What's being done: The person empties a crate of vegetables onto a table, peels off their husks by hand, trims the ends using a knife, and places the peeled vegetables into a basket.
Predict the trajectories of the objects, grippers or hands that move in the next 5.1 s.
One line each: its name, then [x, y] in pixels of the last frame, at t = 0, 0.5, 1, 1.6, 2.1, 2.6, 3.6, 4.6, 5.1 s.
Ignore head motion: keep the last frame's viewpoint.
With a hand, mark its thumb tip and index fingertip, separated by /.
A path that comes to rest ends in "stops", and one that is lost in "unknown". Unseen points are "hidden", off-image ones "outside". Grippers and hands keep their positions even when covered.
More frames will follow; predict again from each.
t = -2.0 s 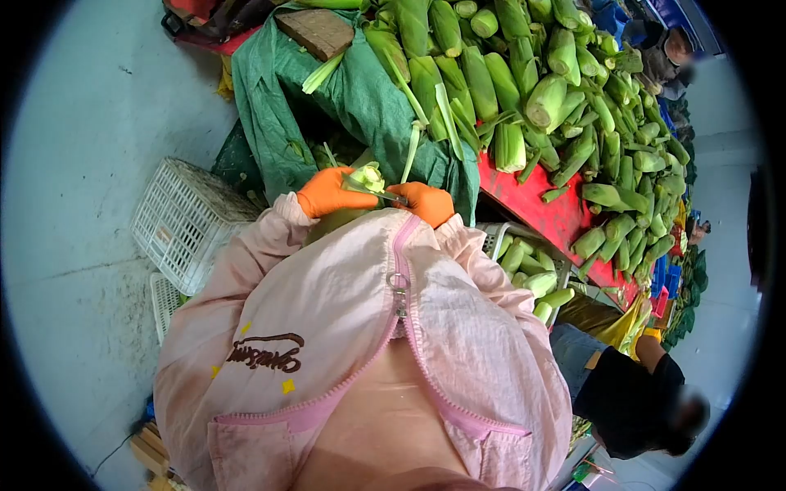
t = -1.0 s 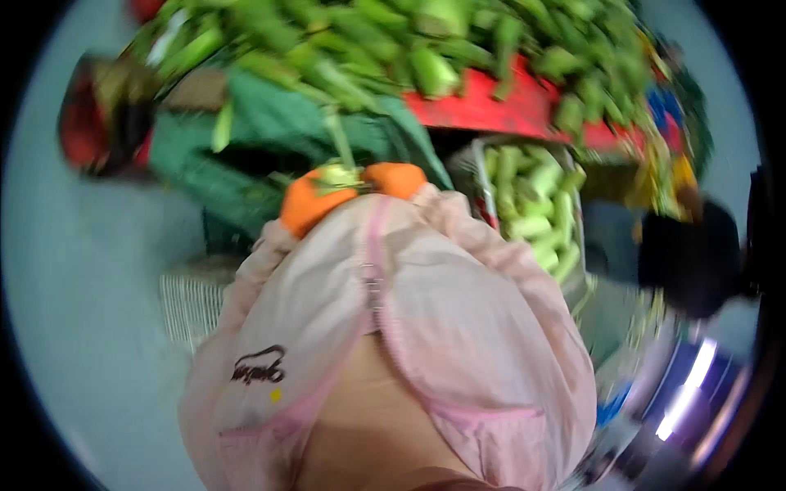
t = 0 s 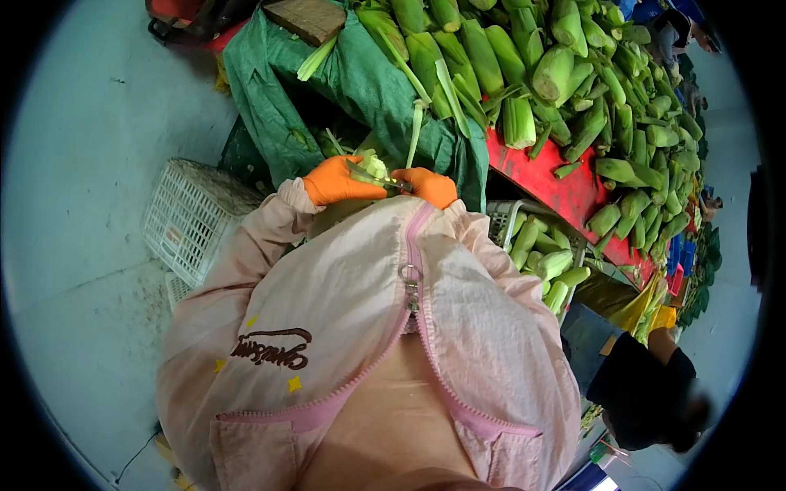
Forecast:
pale husked corn cob: [370, 169] [362, 195] [334, 168] [330, 172] [337, 180] [342, 183] [316, 156] [317, 165] [254, 206]
knife with wooden handle: [388, 183] [400, 191] [367, 170] [378, 164] [369, 178] [359, 185] [399, 126] [398, 121] [337, 15]
left hand: [380, 193]/[381, 173] [367, 205]/[357, 183] [351, 182]/[338, 159] [350, 182]/[338, 156] [357, 197]/[350, 174] [360, 197]/[349, 171] [343, 171]/[325, 126] [341, 190]/[335, 127] [242, 186]/[236, 164]
right hand: [400, 194]/[397, 175] [403, 201]/[406, 194] [371, 181]/[364, 160] [384, 174]/[382, 157] [380, 188]/[372, 169] [374, 191]/[362, 167] [359, 146]/[355, 144] [352, 162]/[343, 167] [337, 21]/outside

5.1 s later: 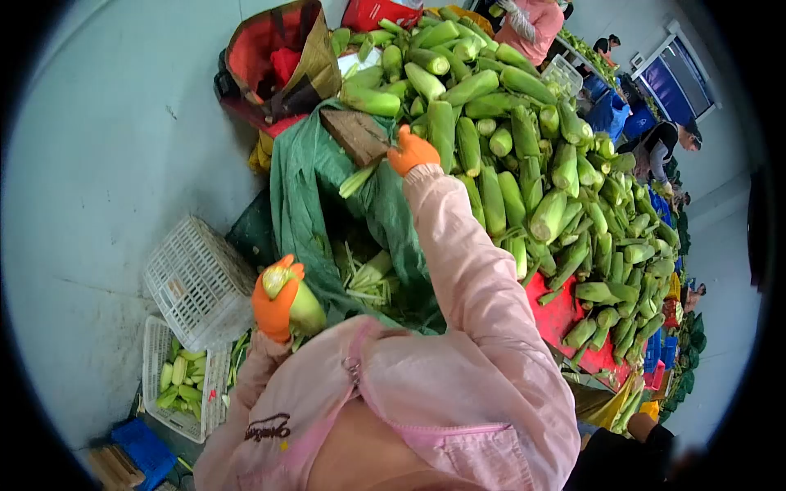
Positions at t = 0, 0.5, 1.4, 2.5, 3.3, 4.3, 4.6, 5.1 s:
pale husked corn cob: [296, 301] [376, 255] [520, 386] hidden hidden hidden hidden hidden
large green ear of corn: [516, 257] [516, 257] [516, 257] [516, 257] [509, 288] [460, 281] [433, 255] [362, 212]
corn husk leaf: hidden hidden hidden hidden hidden hidden [478, 271] [497, 313]
left hand: [290, 280]/[286, 259] [355, 211]/[369, 208] [472, 303]/[468, 299] [464, 297]/[465, 287] [492, 285]/[490, 263] [475, 286]/[477, 247] [409, 211]/[437, 209] [336, 173]/[360, 169]
right hand: [389, 155]/[402, 133] [369, 274]/[382, 234] [530, 380]/[517, 388] [554, 299]/[564, 289] [503, 318]/[517, 284] [501, 259]/[482, 275] [515, 270]/[495, 281] [491, 276]/[478, 279]

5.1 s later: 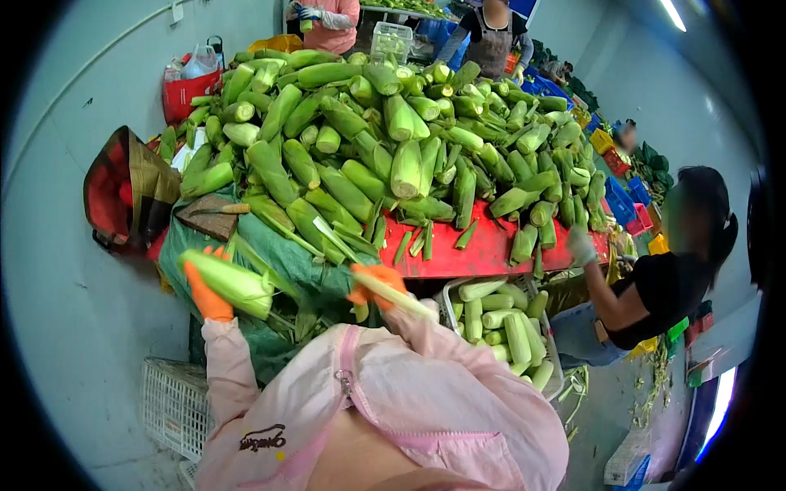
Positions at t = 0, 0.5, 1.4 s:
large green ear of corn: [230, 282] [286, 306] [291, 297]
left hand: [188, 266]/[210, 249] [280, 282]/[292, 262] [299, 288]/[286, 268]
right hand: [360, 266]/[355, 275] [299, 290]/[301, 287] [313, 285]/[310, 285]

